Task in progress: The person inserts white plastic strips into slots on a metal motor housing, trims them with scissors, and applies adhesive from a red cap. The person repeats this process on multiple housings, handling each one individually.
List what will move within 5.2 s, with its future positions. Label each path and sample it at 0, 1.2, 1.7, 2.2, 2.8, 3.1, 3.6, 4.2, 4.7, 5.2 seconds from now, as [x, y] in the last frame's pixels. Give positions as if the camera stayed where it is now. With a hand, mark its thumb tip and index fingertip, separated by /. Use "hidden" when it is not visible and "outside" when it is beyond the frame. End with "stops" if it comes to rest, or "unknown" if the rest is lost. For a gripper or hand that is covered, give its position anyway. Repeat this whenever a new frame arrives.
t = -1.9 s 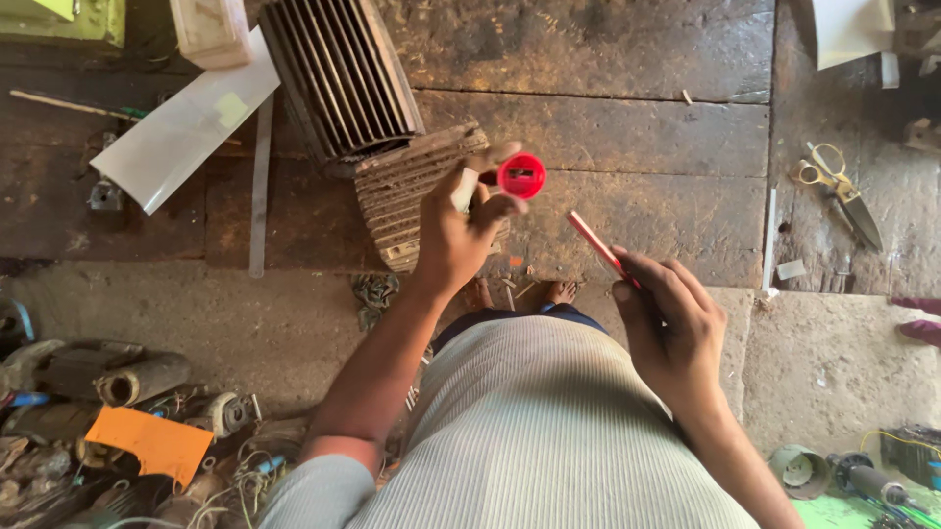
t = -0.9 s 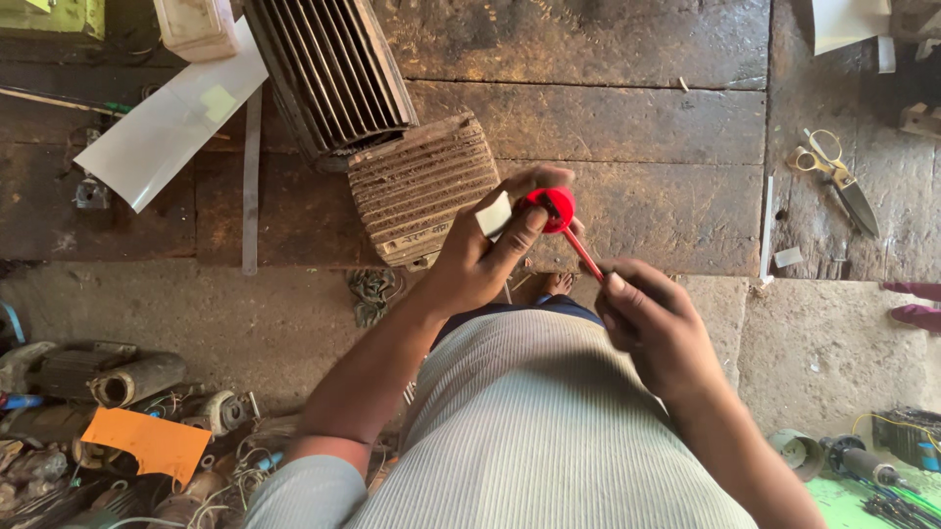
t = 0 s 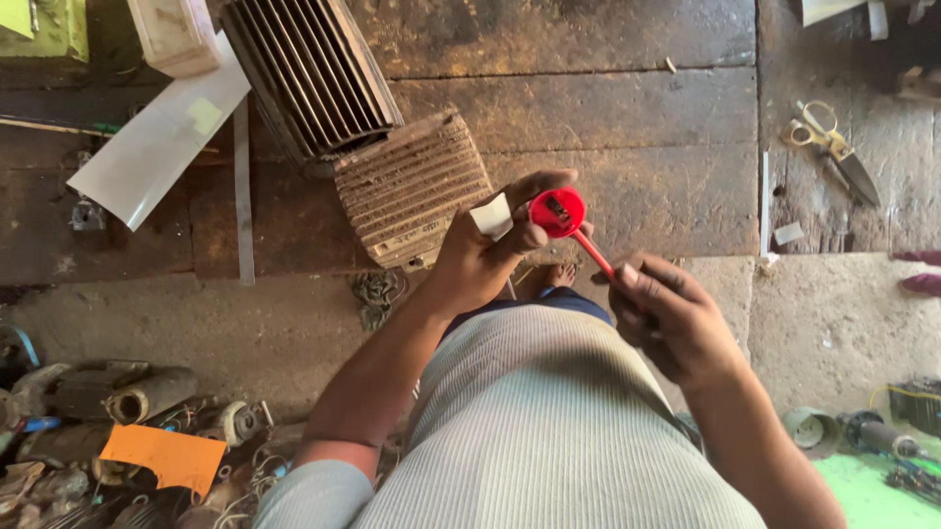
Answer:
round red pencil sharpener: [557, 212] [586, 183] [641, 154] [658, 154] [708, 176] [695, 184] [664, 196] [595, 187] [567, 184] [573, 187]
red striped pencil: [606, 267] [627, 238] [674, 207] [717, 191] [732, 222] [742, 213] [699, 244] [640, 244] [618, 229] [622, 235]
small white plastic strip: [491, 216] [524, 185] [582, 160] [597, 167] [650, 181] [631, 193] [603, 197] [533, 183] [510, 182] [513, 190]
left hand: [546, 238]/[566, 183] [576, 203]/[590, 155] [640, 180]/[634, 128] [672, 178]/[646, 130] [713, 198]/[698, 151] [698, 208]/[677, 157] [663, 218]/[663, 173] [593, 202]/[598, 165] [573, 205]/[566, 166] [580, 202]/[572, 167]
right hand: [621, 279]/[607, 268] [634, 247]/[627, 231] [685, 211]/[660, 208] [728, 200]/[727, 179] [737, 233]/[738, 200] [744, 230]/[752, 203] [706, 255]/[711, 225] [651, 268]/[650, 235] [633, 254]/[636, 231] [636, 255]/[637, 231]

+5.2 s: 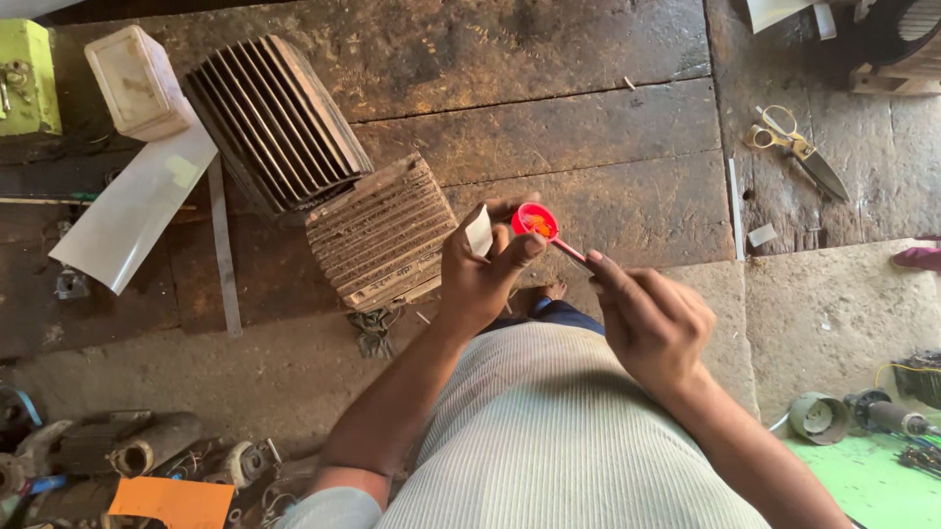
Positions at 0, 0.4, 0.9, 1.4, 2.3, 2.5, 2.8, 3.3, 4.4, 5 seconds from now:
round red pencil sharpener: [535, 223] [539, 223] [532, 244] [529, 240] [512, 243] [522, 252] [520, 246] [528, 241] [532, 241] [531, 228]
red striped pencil: [588, 263] [588, 266] [577, 292] [572, 288] [563, 288] [570, 292] [570, 291] [579, 283] [577, 288] [577, 276]
small white plastic strip: [478, 231] [482, 227] [475, 236] [479, 236] [455, 244] [468, 256] [464, 249] [471, 245] [478, 236] [473, 233]
left hand: [542, 239]/[533, 202] [531, 246]/[535, 209] [534, 262]/[546, 221] [515, 263]/[535, 216] [496, 261]/[511, 224] [503, 282]/[527, 229] [509, 275]/[542, 237] [518, 262]/[531, 215] [515, 261]/[547, 223] [525, 253]/[531, 208]
right hand: [604, 282]/[603, 258] [603, 280]/[604, 253] [590, 292]/[570, 282] [591, 291]/[567, 295] [578, 312]/[578, 285] [575, 313]/[574, 283] [562, 323]/[577, 283] [582, 308]/[599, 273] [585, 286]/[570, 284] [574, 295]/[582, 264]

